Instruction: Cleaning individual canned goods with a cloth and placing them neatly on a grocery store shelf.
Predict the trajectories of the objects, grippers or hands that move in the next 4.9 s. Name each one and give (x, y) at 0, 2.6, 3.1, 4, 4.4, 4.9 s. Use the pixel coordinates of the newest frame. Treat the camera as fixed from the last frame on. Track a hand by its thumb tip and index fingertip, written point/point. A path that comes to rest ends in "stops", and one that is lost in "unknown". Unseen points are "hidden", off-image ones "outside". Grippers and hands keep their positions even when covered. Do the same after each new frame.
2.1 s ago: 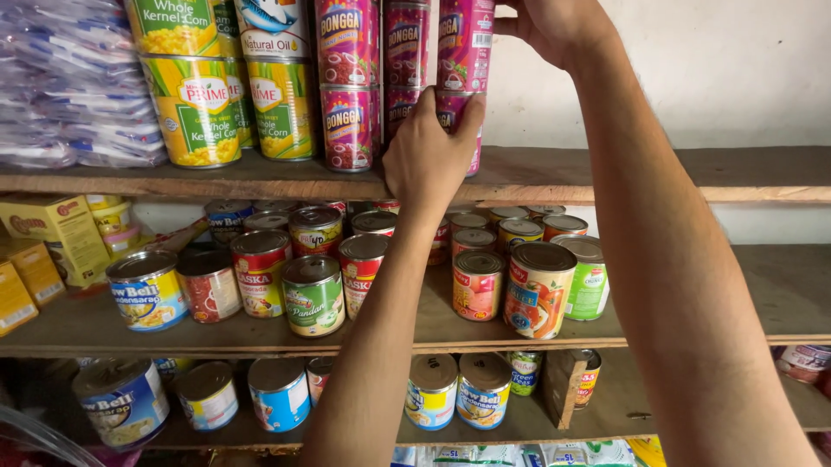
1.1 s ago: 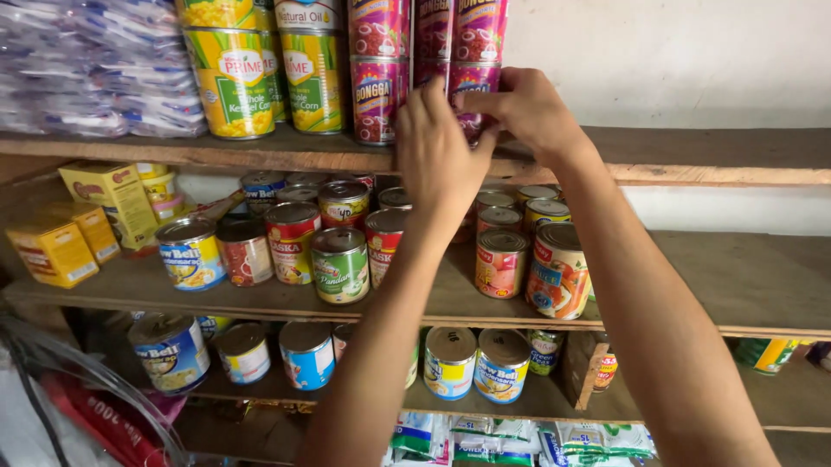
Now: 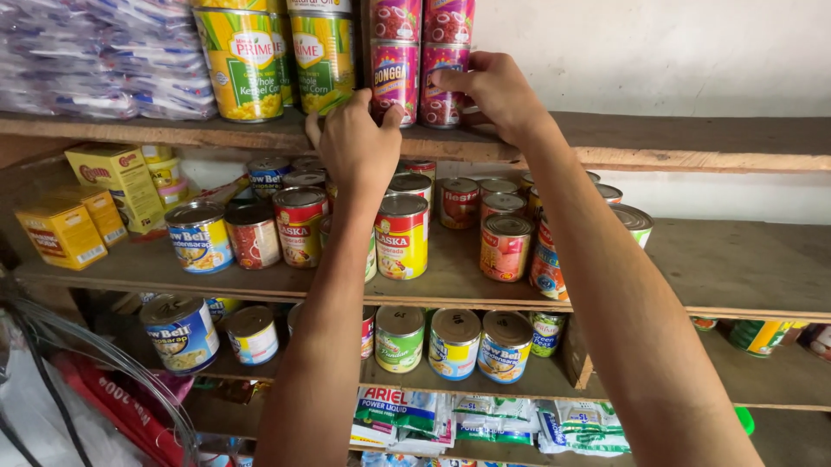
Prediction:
left hand: (398, 108)/(373, 99) (523, 397)/(513, 357) outside outside outside outside
right hand: (436, 79)/(440, 76) outside outside outside outside outside

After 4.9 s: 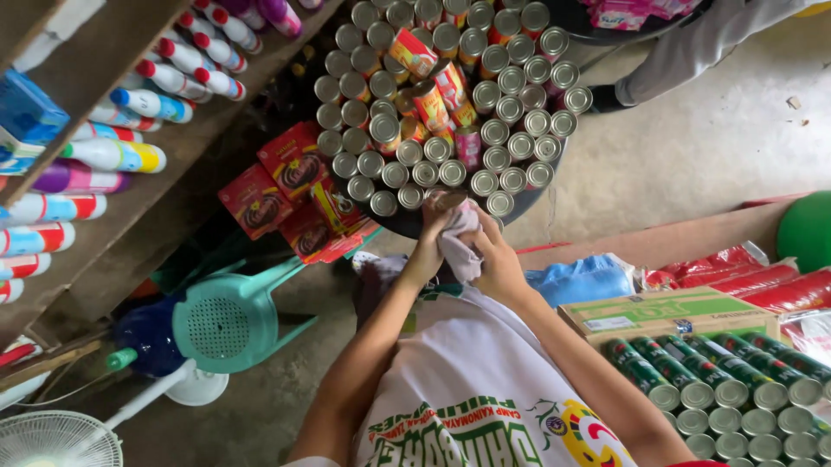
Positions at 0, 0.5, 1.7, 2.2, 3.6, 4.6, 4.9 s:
pale lilac cloth: (460, 239) (404, 214) (464, 186) (444, 182) (483, 161) (457, 174) (474, 151)
pink Bongga can: (443, 208) (385, 203) (440, 207) (432, 190) (448, 141) (432, 153) (445, 163)
left hand: (449, 218)/(458, 198) (373, 173)/(417, 176) (457, 225)/(436, 194) (455, 203)/(449, 175) (455, 153)/(447, 136) (421, 136)/(443, 124) (419, 134)/(454, 124)
right hand: (462, 263)/(462, 223) (410, 237)/(416, 189) (463, 199)/(453, 194) (455, 206)/(440, 176) (471, 162)/(475, 131) (451, 181)/(452, 142) (460, 163)/(461, 136)

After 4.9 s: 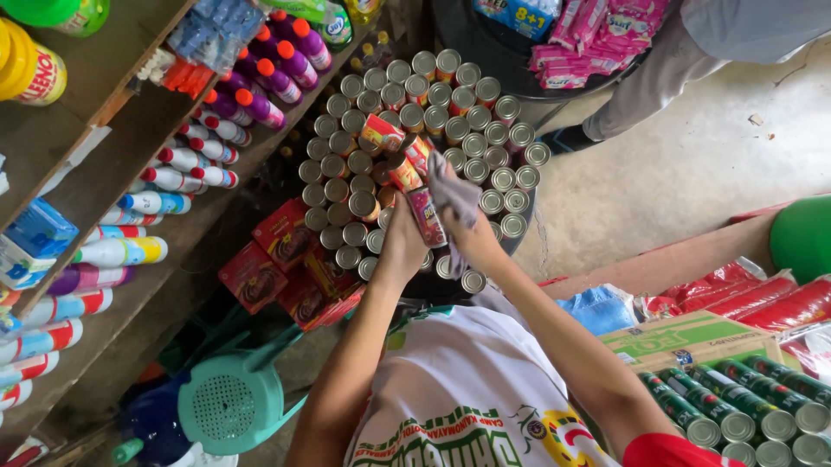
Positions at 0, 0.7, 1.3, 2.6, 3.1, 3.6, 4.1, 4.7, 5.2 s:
pale lilac cloth: (454, 201) (453, 235) (447, 234) (491, 241) (491, 244) (514, 224) (482, 220) (482, 219) (438, 227)
pink Bongga can: (426, 217) (411, 204) (420, 199) (447, 203) (451, 200) (456, 195) (453, 196) (441, 201) (418, 214)
left hand: (401, 192)/(433, 180) (382, 190)/(422, 179) (392, 184)/(432, 187) (425, 184)/(456, 193) (426, 174)/(452, 182) (469, 212)/(446, 169) (453, 218)/(450, 172) (418, 180)/(440, 166) (403, 201)/(430, 191)
right hand: (444, 212)/(444, 188) (441, 252)/(442, 211) (450, 269)/(434, 215) (470, 269)/(472, 219) (472, 271)/(475, 224) (507, 248)/(498, 213) (484, 247)/(463, 208) (474, 235)/(471, 194) (441, 260)/(437, 211)

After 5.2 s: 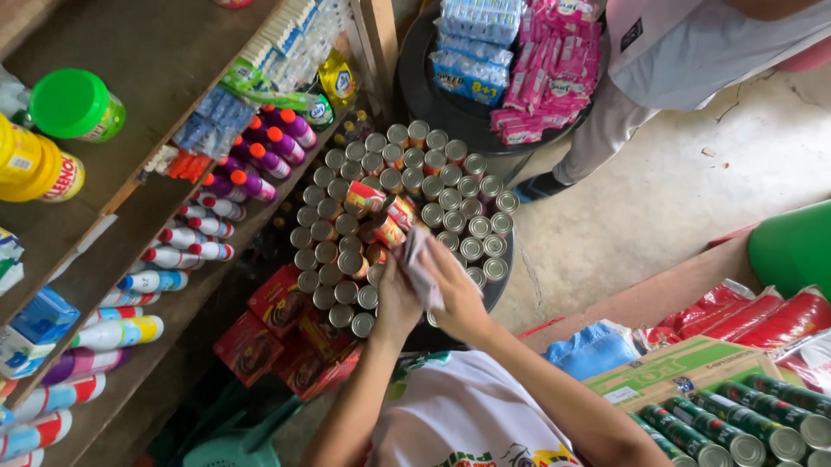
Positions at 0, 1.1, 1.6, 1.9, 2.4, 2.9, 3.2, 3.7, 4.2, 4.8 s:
pale lilac cloth: (421, 266) (452, 272) (490, 264) (470, 273) (461, 282) (471, 279) stops
pink Bongga can: (406, 259) (431, 238) (460, 241) (444, 234) (415, 248) (433, 269) (440, 280) (441, 295) (467, 310) (445, 263)
left hand: (391, 250)/(415, 237) (411, 245)/(443, 239) (461, 243)/(453, 224) (457, 253)/(431, 224) (404, 246)/(414, 230) (434, 262)/(441, 256) (445, 277)/(450, 273) (436, 280)/(449, 281) (465, 308)/(476, 291) (452, 289)/(430, 259)
right hand: (433, 299)/(422, 254) (459, 308)/(439, 270) (500, 244)/(477, 241) (496, 245)/(465, 247) (451, 316)/(446, 276) (459, 304)/(458, 278) (476, 303)/(473, 289) (506, 283)/(491, 281) (481, 308)/(459, 275) (452, 283)/(433, 246)

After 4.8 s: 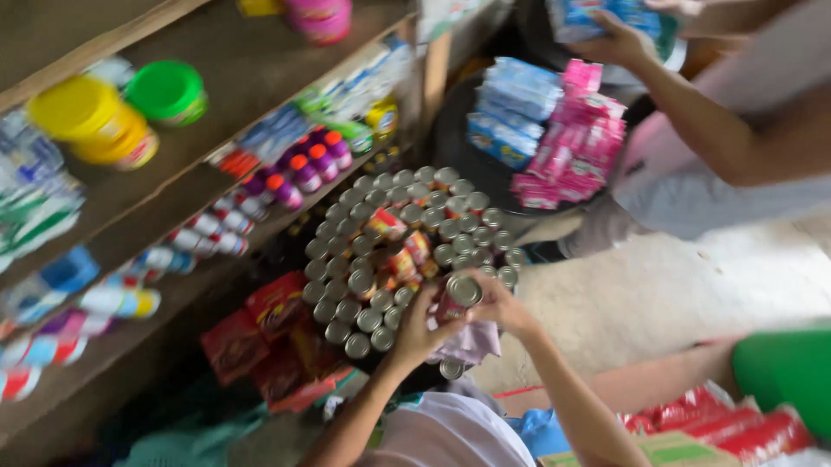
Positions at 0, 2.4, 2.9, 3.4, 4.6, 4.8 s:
pale lilac cloth: (470, 341) hidden hidden hidden (463, 320) (474, 308)

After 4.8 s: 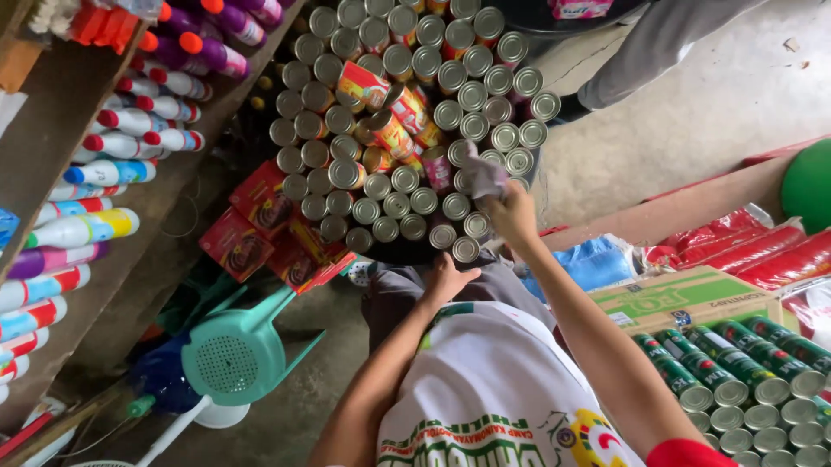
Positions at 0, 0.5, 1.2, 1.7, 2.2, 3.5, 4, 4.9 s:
pale lilac cloth: (484, 178) (544, 233) (488, 213) (432, 255) (466, 202) (426, 259) (474, 206) (453, 174)
pink Bongga can: (466, 250) (464, 252) (454, 248) (411, 245) (432, 216) (412, 185) (432, 215) (420, 197)
left hand: (477, 271)/(453, 250) (477, 262)/(460, 234) (453, 242)/(442, 212) (426, 246)/(423, 203) (408, 197)/(432, 178) (378, 204)/(431, 183) (452, 244)/(426, 187) (430, 222)/(420, 178)
right hand: (491, 197)/(490, 186) (558, 228)/(543, 214) (467, 236)/(470, 206) (449, 271)/(419, 221) (445, 232)/(448, 179) (422, 289)/(407, 269) (462, 222)/(459, 174) (456, 162)/(441, 143)

